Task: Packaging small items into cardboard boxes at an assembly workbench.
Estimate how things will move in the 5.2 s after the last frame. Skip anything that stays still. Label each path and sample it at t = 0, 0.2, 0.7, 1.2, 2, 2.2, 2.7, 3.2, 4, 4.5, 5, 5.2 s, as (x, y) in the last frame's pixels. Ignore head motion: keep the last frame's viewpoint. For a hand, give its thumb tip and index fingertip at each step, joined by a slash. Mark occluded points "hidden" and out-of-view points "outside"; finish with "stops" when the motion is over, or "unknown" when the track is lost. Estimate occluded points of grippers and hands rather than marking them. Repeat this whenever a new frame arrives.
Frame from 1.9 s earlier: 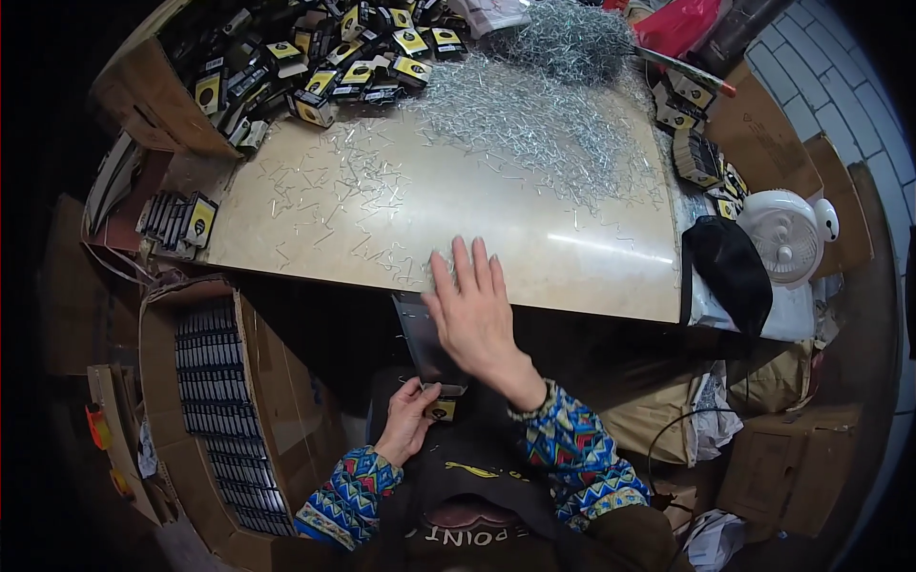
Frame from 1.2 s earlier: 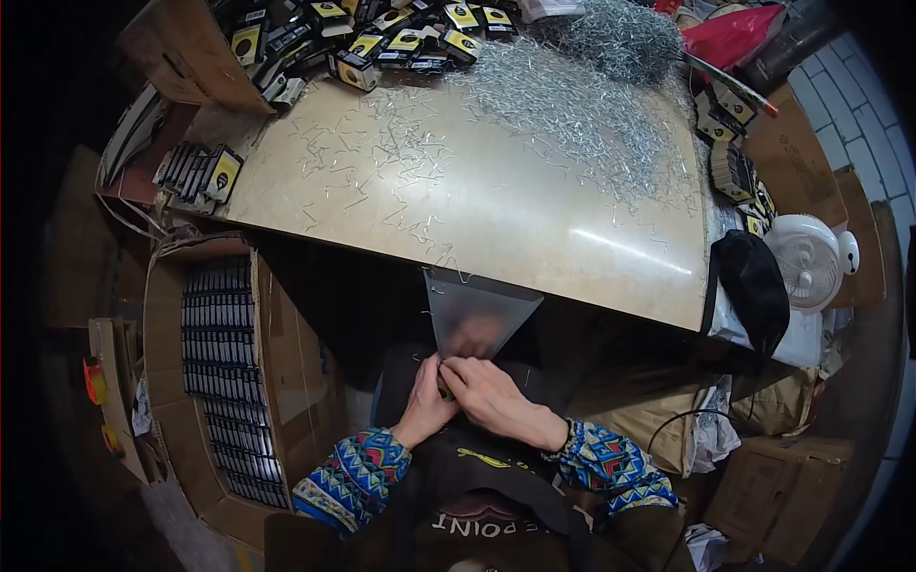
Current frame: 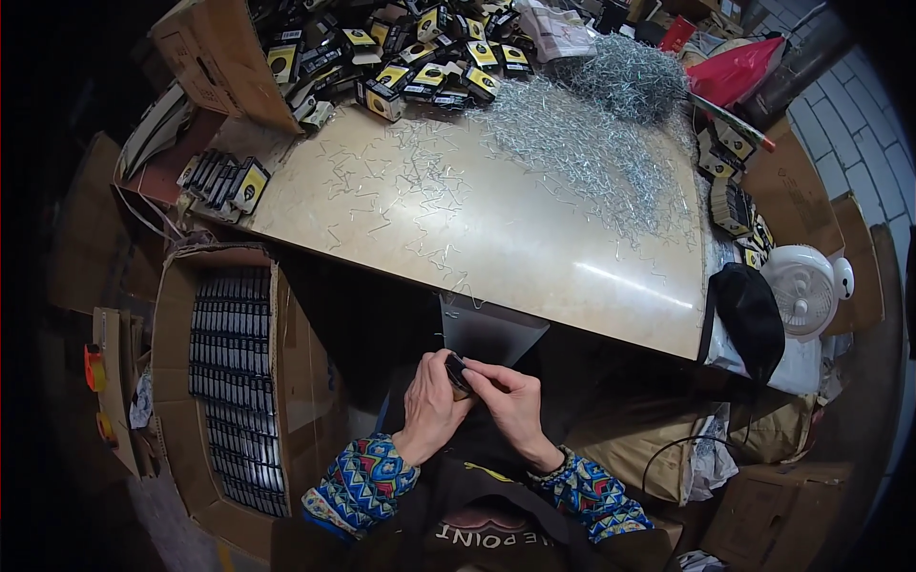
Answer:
small black and yellow box: (457, 375) (454, 372) (360, 259) (261, 177) stops
small black and yellow box: (381, 100) (381, 100) (381, 100) (369, 112) (397, 346) (408, 381) (461, 407) (461, 404) (461, 399) (459, 402) (446, 395) (444, 374)
left hand: (472, 391)/(449, 353) (466, 382)/(448, 354) (373, 275)/(340, 229) (370, 94)/(349, 106) (374, 317)/(395, 315) (400, 360)/(407, 353) (455, 389)/(457, 380) (472, 408)/(457, 376) (476, 410)/(451, 368) (479, 413)/(446, 364) (460, 409)/(433, 361) (463, 393)/(426, 338)
right hand: (470, 374)/(467, 358) (466, 374)/(465, 358) (434, 307)/(428, 279) (490, 210)/(489, 180) (557, 215)/(561, 185) (529, 230)/(529, 207) (460, 287)/(458, 251) (496, 367)/(483, 354) (440, 323)/(456, 322) (470, 404)/(472, 396) (451, 392)/(454, 358) (477, 376)/(484, 346)

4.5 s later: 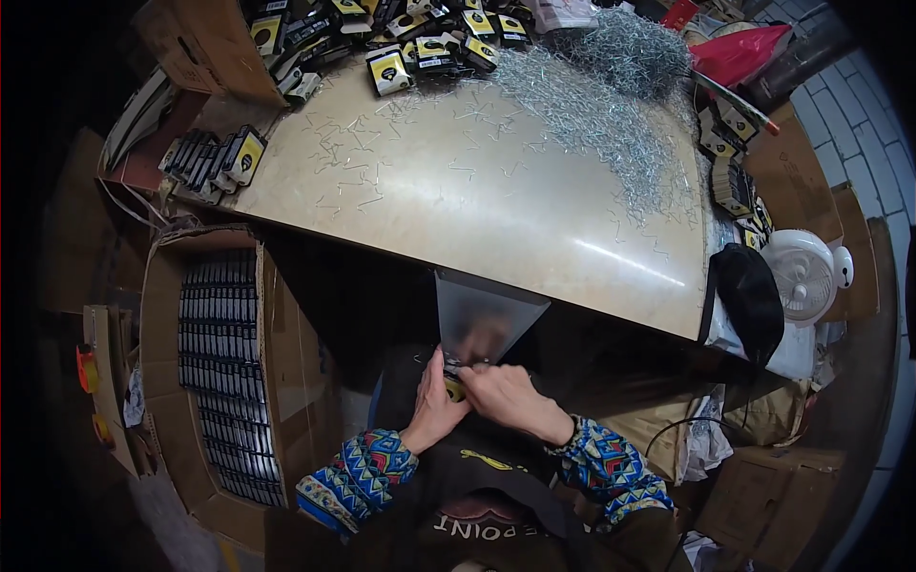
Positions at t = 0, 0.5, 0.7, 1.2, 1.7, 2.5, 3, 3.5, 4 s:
small black and yellow box: (455, 383) (443, 377) (440, 356) (449, 345) (463, 327) (466, 323) (466, 316) (450, 309) (251, 183)
left hand: (475, 394)/(440, 343) (457, 391)/(428, 341) (460, 374)/(420, 317) (480, 366)/(419, 291) (491, 352)/(422, 283) (488, 336)/(450, 289) (481, 330)/(458, 284) (463, 325)/(449, 292) (367, 118)/(346, 85)
right hand: (466, 384)/(469, 376) (447, 373)/(450, 338) (475, 357)/(483, 326) (481, 356)/(483, 340) (465, 321)/(473, 310) (479, 332)/(481, 310) (478, 330)/(475, 308) (467, 321)/(467, 305) (512, 135)/(517, 122)

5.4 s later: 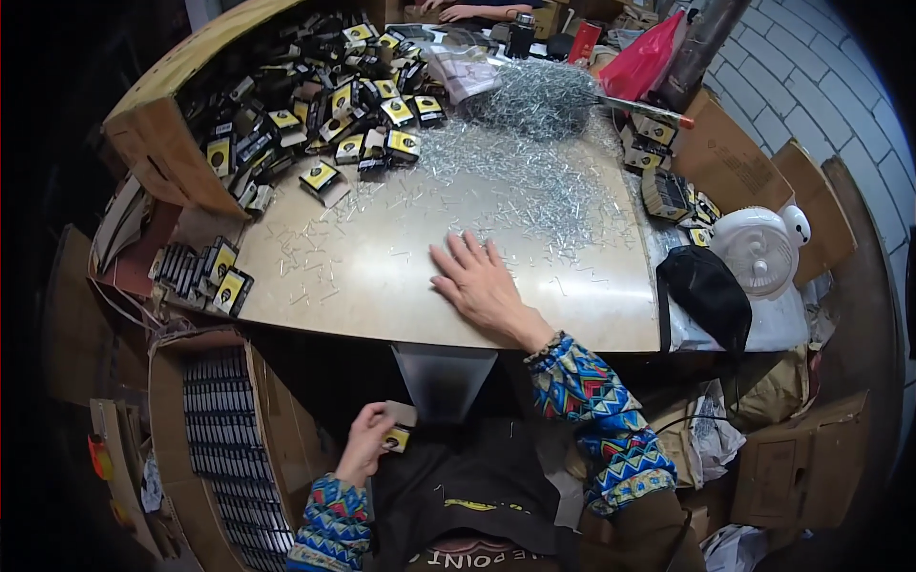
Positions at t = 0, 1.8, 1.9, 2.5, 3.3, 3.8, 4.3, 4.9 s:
small black and yellow box: (396, 430) (431, 401) (430, 404) (421, 386) (423, 394) (413, 390) (246, 298) (236, 299)
left hand: (392, 415)/(391, 406) (457, 428)/(410, 377) (456, 427)/(411, 376) (454, 408)/(411, 354) (450, 401)/(418, 365) (442, 402)/(414, 374) (265, 295)/(242, 291) (316, 204)/(334, 176)
right hand: (440, 283)/(441, 248) (464, 395)/(462, 387) (461, 394)/(461, 386) (456, 394)/(455, 381) (439, 398)/(435, 380) (435, 395)/(433, 381) (432, 374)/(421, 360) (506, 211)/(509, 200)

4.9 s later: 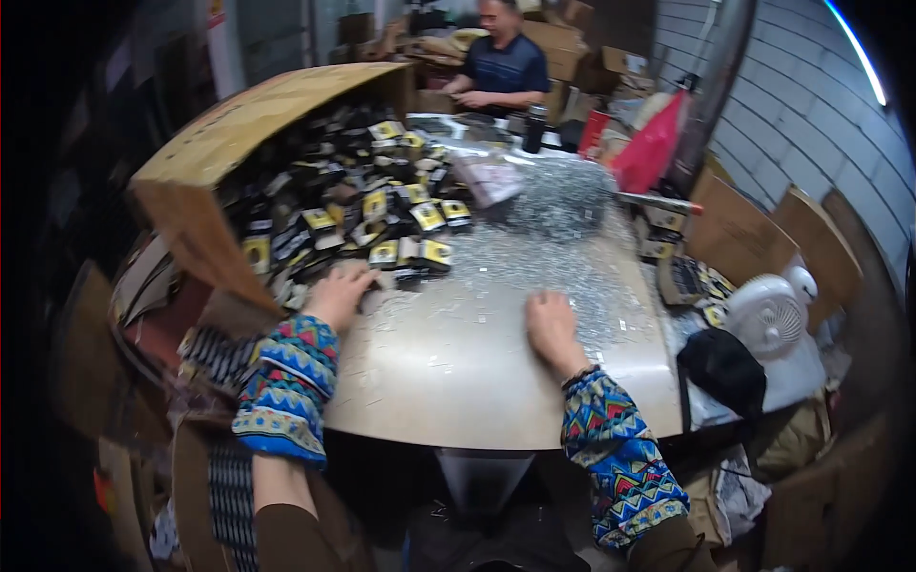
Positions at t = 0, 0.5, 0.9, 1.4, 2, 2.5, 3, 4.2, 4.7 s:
small black and yellow box: (366, 283) (358, 333) (412, 502) (476, 530) (467, 534) (464, 510) (470, 511) (470, 509) (469, 504)
left hand: (347, 303)/(364, 277) (367, 350)/(349, 306) (404, 488)/(405, 482) (474, 522)/(469, 511) (479, 546)/(458, 514) (483, 520)/(440, 484) (487, 522)/(462, 493) (485, 516)/(458, 492) (482, 513)/(456, 488)
right hand: (530, 311)/(532, 300) (536, 368)/(536, 349) (472, 385)/(469, 357) (489, 467)/(485, 443) (483, 542)/(467, 520) (497, 510)/(493, 499) (486, 516)/(478, 503) (477, 505)/(476, 493) (481, 506)/(478, 487)

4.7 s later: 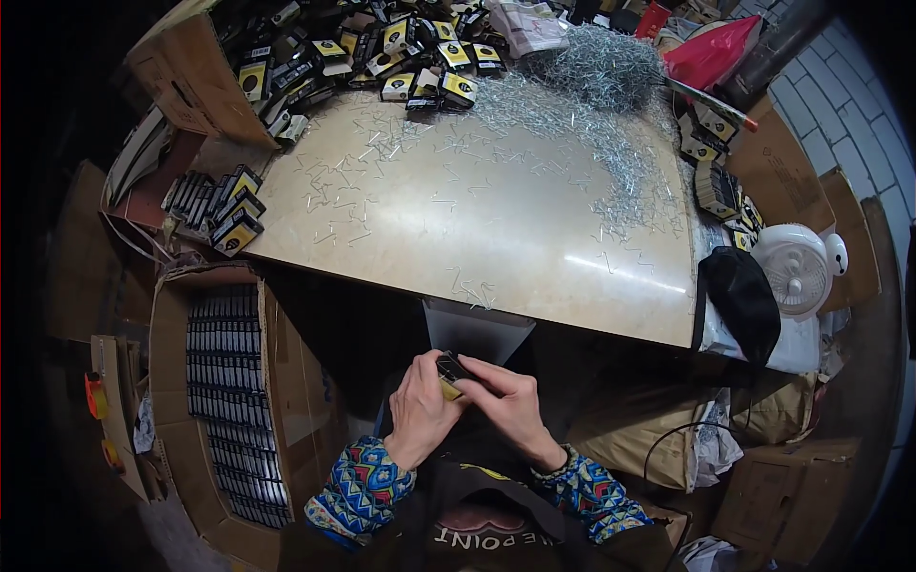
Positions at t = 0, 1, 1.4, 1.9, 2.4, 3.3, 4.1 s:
small black and yellow box: (451, 376) (442, 367) (341, 254) (269, 206) stops
small black and yellow box: (458, 90) (458, 90) (458, 90) (457, 92) (457, 134) (371, 141) (414, 216)
left hand: (464, 389)/(439, 355) (453, 383)/(432, 349) (354, 275)/(323, 230) (437, 113)/(461, 87) (414, 138)/(440, 113) (381, 127)/(355, 131) (401, 192)/(413, 205)
right hand: (464, 380)/(464, 357) (455, 373)/(455, 358) (508, 305)/(499, 283) (558, 200)/(557, 179) (540, 237)/(540, 220) (507, 138)/(522, 122) (549, 35)/(546, 41)

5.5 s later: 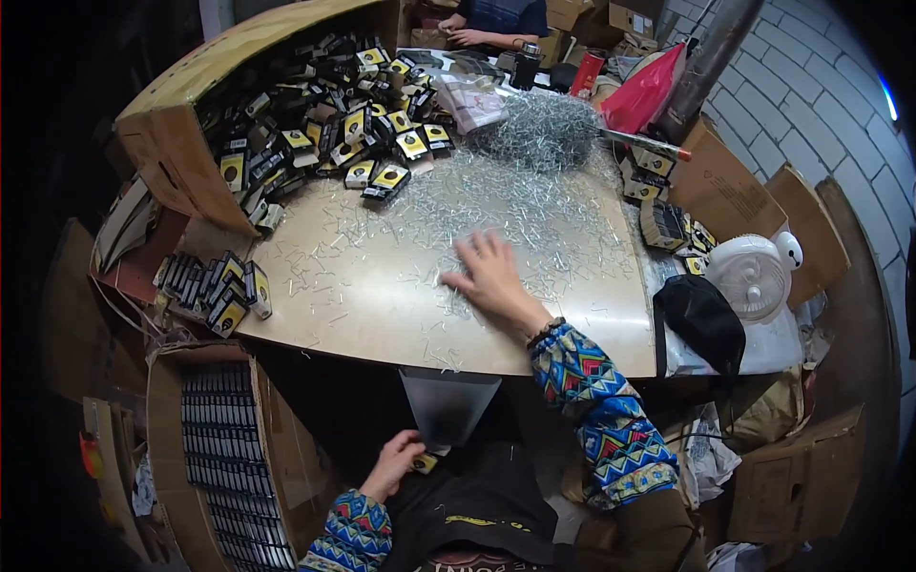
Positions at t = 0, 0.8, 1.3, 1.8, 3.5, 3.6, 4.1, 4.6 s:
small black and yellow box: (426, 458) (440, 465) (445, 465) (445, 469) (438, 414) (438, 415) (442, 404) (448, 405)
left hand: (421, 444)/(422, 435) (434, 449)/(439, 440) (439, 450)/(440, 440) (438, 456)/(436, 446) (458, 430)/(418, 385) (456, 432)/(418, 386) (459, 425)/(417, 376) (465, 420)/(430, 375)
right hand: (455, 265)/(466, 234) (476, 326)/(477, 297) (488, 302)/(492, 269) (438, 408)/(435, 371) (453, 427)/(447, 406) (451, 425)/(445, 403) (469, 393)/(465, 391) (452, 419)/(449, 396)

